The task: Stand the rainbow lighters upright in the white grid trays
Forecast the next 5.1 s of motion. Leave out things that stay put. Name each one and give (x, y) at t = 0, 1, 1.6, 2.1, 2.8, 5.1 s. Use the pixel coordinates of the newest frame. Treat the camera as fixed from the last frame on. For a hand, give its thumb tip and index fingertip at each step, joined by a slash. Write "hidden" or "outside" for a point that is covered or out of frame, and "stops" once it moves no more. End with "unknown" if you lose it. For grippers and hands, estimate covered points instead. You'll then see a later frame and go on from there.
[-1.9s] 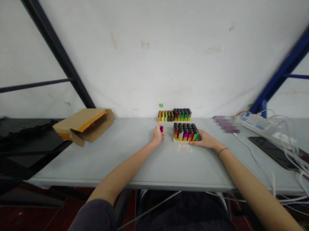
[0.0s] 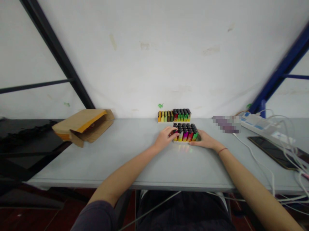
white grid tray of rainbow lighters: (185, 135) (205, 129) (199, 118) (199, 117) (199, 116) (201, 118)
magenta rainbow lighter: (175, 134) (194, 121) stops
left hand: (179, 134)/(178, 132) (170, 133)/(171, 135) (169, 136)/(172, 137) (170, 136)/(171, 135) (172, 136)/(173, 131) (172, 136)/(173, 132)
right hand: (188, 143)/(188, 133) (205, 138)/(206, 132) (201, 125)/(204, 123) (200, 123)/(207, 120) (184, 134)/(185, 129) (202, 126)/(208, 120)

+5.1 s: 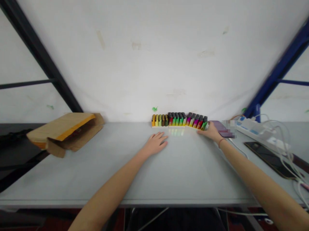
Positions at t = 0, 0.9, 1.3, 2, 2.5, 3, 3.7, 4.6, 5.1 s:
white grid tray of rainbow lighters: (196, 123) (178, 143) (173, 142) stops
bunch of magenta-yellow lighters: hidden (169, 139) (161, 138) (161, 136) (157, 133) (147, 124) (146, 126) (145, 124) (144, 124)
left hand: (166, 142)/(168, 137) (170, 152)/(169, 131) (165, 146)/(167, 134) (167, 139)/(163, 134) (161, 129)/(159, 128) (149, 125)/(145, 124) (148, 128)/(146, 123) (146, 128)/(145, 123) (151, 127)/(149, 122)
right hand: (198, 131)/(204, 124) (182, 153)/(181, 139) (177, 153)/(176, 138) (178, 153)/(178, 138) stops

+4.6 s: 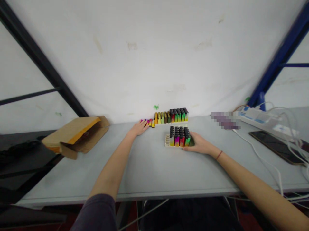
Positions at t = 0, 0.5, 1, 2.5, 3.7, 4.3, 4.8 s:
bunch of green-yellow rainbow lighters: (172, 136) (172, 136) (172, 136) (169, 134) (146, 131) (148, 135) (147, 135)
left hand: (149, 126)/(148, 121) (154, 125)/(152, 121) (174, 142)/(173, 127) (174, 137)/(172, 131) (151, 130)/(145, 126) (148, 125)/(144, 123) (148, 128)/(148, 125)

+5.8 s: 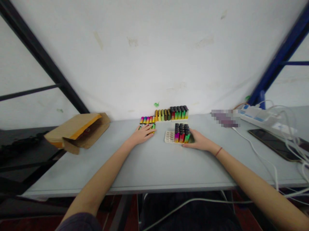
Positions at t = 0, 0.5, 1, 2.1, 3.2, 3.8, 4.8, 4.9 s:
bunch of blue-purple rainbow lighters: (177, 133) (177, 133) (177, 133) (177, 133) (173, 129) (153, 125) (146, 138) (146, 137)
left hand: (153, 134)/(156, 131) (151, 133)/(150, 123) (146, 132)/(143, 125) (160, 133)/(160, 122) (177, 130)/(175, 124) (159, 124)/(156, 120) (145, 133)/(140, 133) (143, 132)/(139, 130)

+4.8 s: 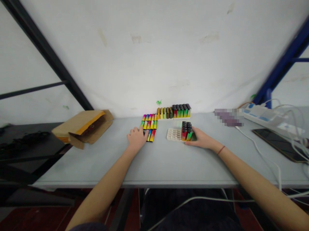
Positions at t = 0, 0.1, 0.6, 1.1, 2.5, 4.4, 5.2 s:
bunch of red-yellow lighters: (184, 131) (184, 131) (184, 131) (184, 131) (184, 128) hidden (152, 114)
left hand: (147, 131)/(142, 130) (145, 129)/(142, 127) (147, 143)/(149, 132) (153, 141)/(156, 133) (186, 138)/(187, 124) unknown
right hand: (184, 143)/(184, 128) (184, 143)/(184, 128) (184, 143)/(184, 129) (184, 143)/(184, 128) (184, 143)/(185, 122) (182, 144)/(182, 126) (183, 145)/(182, 129)

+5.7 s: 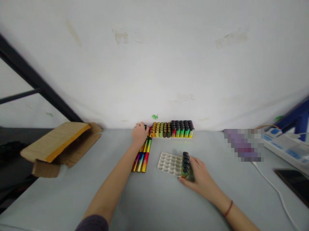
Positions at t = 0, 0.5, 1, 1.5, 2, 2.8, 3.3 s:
bunch of red-yellow lighters: (145, 129) (142, 130) (141, 133) (139, 132) (136, 134) stops
bunch of green lighters: (185, 165) (185, 165) (185, 165) (185, 165) (187, 160) (187, 162) (187, 158)
left hand: (147, 127)/(144, 126) (142, 126)/(142, 127) (144, 139)/(144, 130) (147, 137)/(145, 127) (191, 169)/(192, 152) (192, 162)/(192, 150) (191, 158)/(191, 149)

